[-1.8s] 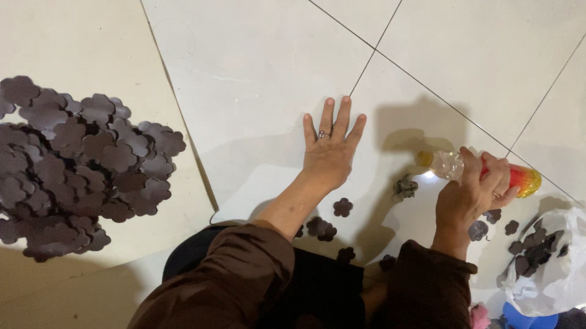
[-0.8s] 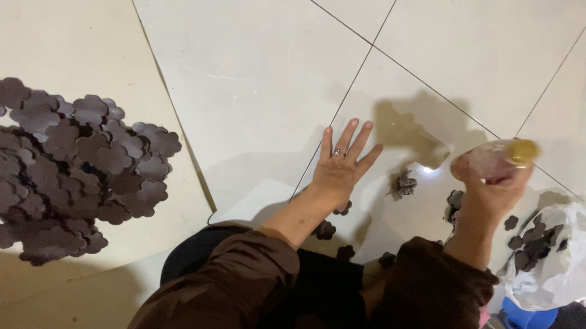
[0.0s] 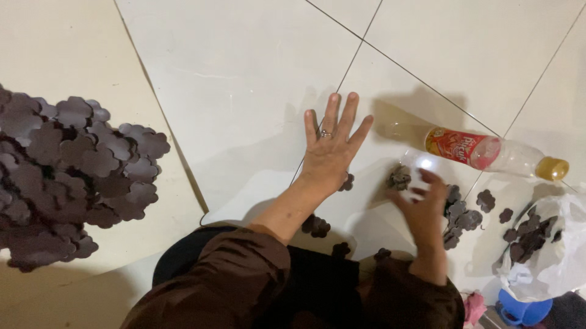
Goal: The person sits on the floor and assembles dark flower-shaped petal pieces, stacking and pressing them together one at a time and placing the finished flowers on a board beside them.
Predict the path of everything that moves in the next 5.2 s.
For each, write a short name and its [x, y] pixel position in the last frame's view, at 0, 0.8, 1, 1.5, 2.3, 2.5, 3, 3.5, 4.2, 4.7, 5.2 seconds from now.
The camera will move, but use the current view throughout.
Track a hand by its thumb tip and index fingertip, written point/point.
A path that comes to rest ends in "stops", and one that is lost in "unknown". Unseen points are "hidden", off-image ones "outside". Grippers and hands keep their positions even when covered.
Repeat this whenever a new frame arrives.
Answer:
small crumpled grey cloth: [398, 178] [380, 157] [358, 143] [358, 147] [357, 145] [354, 151] [355, 152] [373, 165] [356, 151] [355, 157] [353, 164]
small dark brown flower cutout: [345, 182] [346, 148] [342, 150] stops
left hand: [333, 161]/[368, 119] [341, 144]/[342, 89] [338, 143]/[339, 89] [339, 147]/[339, 94] [340, 140]/[340, 93] [336, 144]/[339, 96] [337, 143]/[340, 96] [335, 144]/[334, 132] [341, 141]/[338, 144] [337, 140]/[340, 139] [337, 139]/[339, 137]
right hand: [392, 193]/[422, 172] [379, 159]/[384, 153] [351, 145]/[355, 141] [352, 144]/[354, 142] [351, 142]/[352, 141] [352, 150]/[353, 149] [351, 153]/[353, 152] [372, 165]/[374, 166] [350, 146]/[353, 144] [347, 150]/[349, 147] [347, 159]/[349, 158]

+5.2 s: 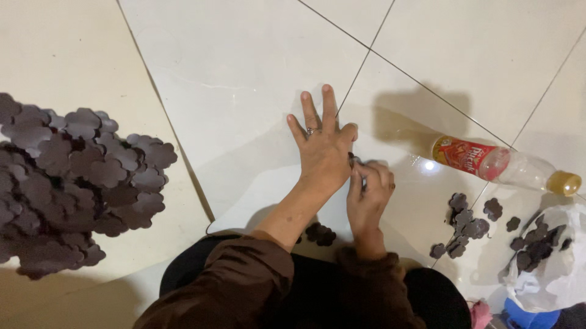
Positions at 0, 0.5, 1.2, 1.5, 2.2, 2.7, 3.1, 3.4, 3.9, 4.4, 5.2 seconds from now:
small crumpled grey cloth: [361, 171] [362, 180] [365, 169] [398, 169] [360, 159] [355, 168] [362, 181] [371, 154] [361, 159] [367, 161] [361, 158]
small dark brown flower cutout: [352, 159] [353, 160] [352, 161] [354, 152] [356, 148] [356, 150] [355, 154] [353, 156] [350, 157] [351, 161] [347, 163]
left hand: [345, 146]/[347, 143] [342, 148]/[348, 145] [344, 149]/[349, 147] [343, 144]/[358, 134] [345, 142]/[345, 149] [346, 145]/[344, 151] [348, 144]/[347, 152] [344, 156]/[352, 140] [342, 148]/[348, 141] [344, 151]/[341, 156] [341, 149]/[350, 140]
right hand: [354, 166]/[357, 164] [353, 173]/[356, 172] [356, 161]/[360, 162] [394, 167]/[398, 172] [350, 156]/[355, 157] [348, 164]/[352, 166] [354, 173]/[357, 173] [366, 151]/[370, 150] [352, 162]/[355, 161] [355, 163]/[359, 162] [349, 156]/[353, 154]

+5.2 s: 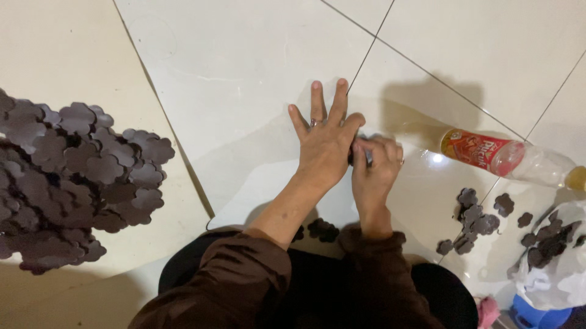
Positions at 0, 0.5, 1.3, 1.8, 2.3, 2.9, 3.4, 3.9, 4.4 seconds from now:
small crumpled grey cloth: [366, 149] [366, 150] [368, 150] [370, 149] [373, 147] [392, 159] [412, 169] [416, 163] [416, 163]
small dark brown flower cutout: [352, 154] [351, 155] [352, 157] [353, 156] [355, 156] [355, 157] [355, 157] [358, 157] [364, 153]
left hand: [345, 140]/[355, 130] [342, 142]/[355, 130] [342, 141]/[355, 133] [348, 145]/[356, 132] [342, 142]/[357, 132] [341, 143]/[357, 131] [341, 141]/[359, 134] [345, 146]/[356, 134] [353, 148]/[349, 97]
right hand: [354, 147]/[358, 145] [356, 150]/[359, 150] [358, 148]/[362, 148] [363, 151]/[366, 151] [367, 143]/[371, 145] [394, 157]/[394, 162] [410, 171]/[412, 167] [358, 164]/[368, 159] [357, 170]/[364, 167]

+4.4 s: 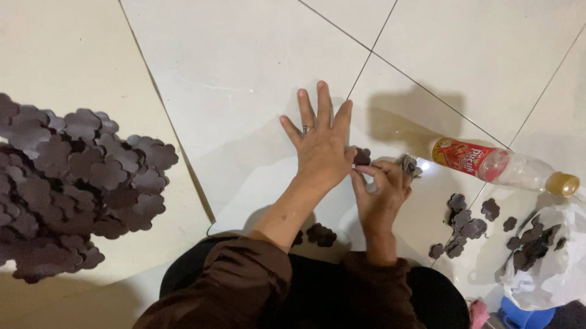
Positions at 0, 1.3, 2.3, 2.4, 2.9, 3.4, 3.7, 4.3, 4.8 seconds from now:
small crumpled grey cloth: [409, 166] [368, 165] [373, 165] [371, 169] [375, 175] [377, 166] [377, 162] [370, 156] [369, 152]
left hand: [351, 152]/[347, 104] [346, 152]/[351, 154] [347, 154]/[352, 156] [346, 153]/[354, 156] [347, 155]/[354, 156] [350, 155]/[355, 156] [347, 155]/[353, 156] [350, 153]/[353, 155] [351, 150]/[356, 148]
right hand: [354, 173]/[361, 171] [360, 167]/[365, 168] [364, 167]/[367, 169] [363, 172]/[365, 173] [370, 177]/[372, 176] [370, 169]/[372, 168] [370, 164]/[373, 163] [363, 159]/[367, 158] [360, 155]/[363, 153]

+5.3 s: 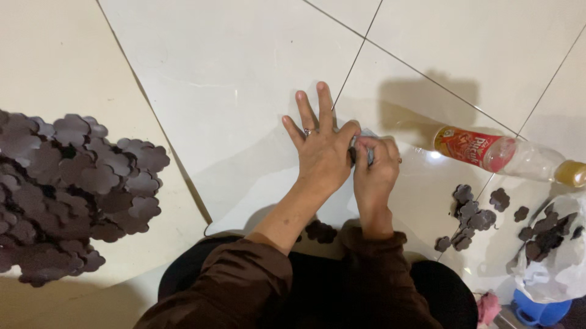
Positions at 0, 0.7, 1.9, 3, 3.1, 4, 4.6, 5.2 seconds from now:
small crumpled grey cloth: [365, 146] [363, 144] [373, 155] [372, 161] [375, 152] [401, 169] [404, 165] [381, 149]
left hand: [349, 142]/[352, 141] [351, 144]/[353, 140] [347, 145]/[353, 141] [346, 148]/[355, 142] [348, 149]/[355, 143] [350, 156]/[345, 145] [356, 140]/[356, 141] [380, 155]/[379, 146]
right hand: [358, 147]/[361, 146] [355, 147]/[358, 144] [364, 147]/[366, 148] [364, 159]/[367, 161] [369, 151]/[371, 153] [398, 172]/[409, 161] [414, 171]/[414, 153] [393, 154]/[400, 145]

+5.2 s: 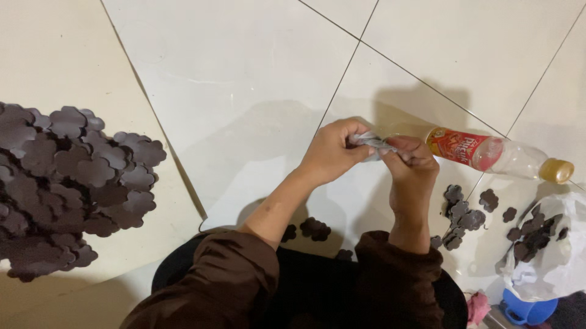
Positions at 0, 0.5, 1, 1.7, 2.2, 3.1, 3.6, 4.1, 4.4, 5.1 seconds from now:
small crumpled grey cloth: [374, 144] [367, 136] [375, 136] [376, 129] [366, 128] [365, 127] [362, 140] [351, 163] [354, 161] [358, 158]
left hand: [373, 150]/[371, 141] [363, 136]/[372, 120] [366, 139]/[371, 128] [372, 129]/[376, 126] [357, 126]/[362, 122] [358, 125]/[361, 122] [356, 130]/[365, 117] [343, 141]/[344, 139] stops
right hand: [385, 149]/[391, 141] [376, 152]/[384, 134] [384, 140]/[391, 133] [382, 142]/[388, 122] [369, 131]/[383, 139] [366, 132]/[376, 135] [363, 143]/[372, 135] [348, 160]/[350, 157] [350, 159]/[354, 158] [353, 157]/[355, 159]

